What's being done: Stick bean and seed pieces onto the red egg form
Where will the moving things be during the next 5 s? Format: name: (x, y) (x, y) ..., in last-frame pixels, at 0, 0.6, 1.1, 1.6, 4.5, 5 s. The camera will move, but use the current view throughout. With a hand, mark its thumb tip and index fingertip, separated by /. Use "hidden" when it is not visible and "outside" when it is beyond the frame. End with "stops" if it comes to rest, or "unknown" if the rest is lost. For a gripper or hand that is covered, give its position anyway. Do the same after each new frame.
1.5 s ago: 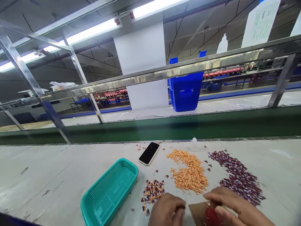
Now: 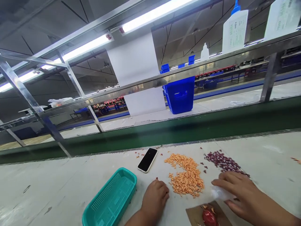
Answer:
small translucent glue bottle: (221, 193) (221, 212) (221, 211) (222, 211) (188, 149) (188, 149)
bunch of joined purple and orange pieces: hidden hidden hidden (110, 202) (116, 200) (116, 200)
left hand: (167, 194)/(170, 193) (164, 189)/(164, 191) (143, 169)/(144, 175) (117, 176)/(116, 182) outside/(153, 220) (145, 212)/(150, 216)
right hand: (230, 198)/(212, 187) (239, 209)/(214, 203) (234, 203)/(216, 204) (242, 213)/(213, 201) unknown

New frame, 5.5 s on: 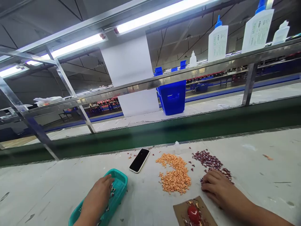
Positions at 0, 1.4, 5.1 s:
left hand: (111, 184)/(116, 181) (163, 191)/(167, 192) unknown
right hand: (205, 188)/(204, 192) (209, 200)/(207, 202) unknown

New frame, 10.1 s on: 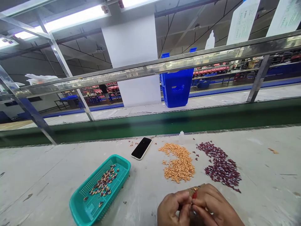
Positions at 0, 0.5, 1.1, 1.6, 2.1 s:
teal plastic basket: (101, 188) (102, 183) (117, 183) stops
left hand: (191, 203)/(189, 197) (115, 175)/(118, 173) (154, 191)/(156, 179) (176, 179)/(177, 183) (169, 181)/(174, 183)
right hand: (193, 205)/(191, 210) (222, 173)/(218, 171) (217, 178)/(218, 185) (223, 182)/(221, 190) (210, 189)/(206, 194)

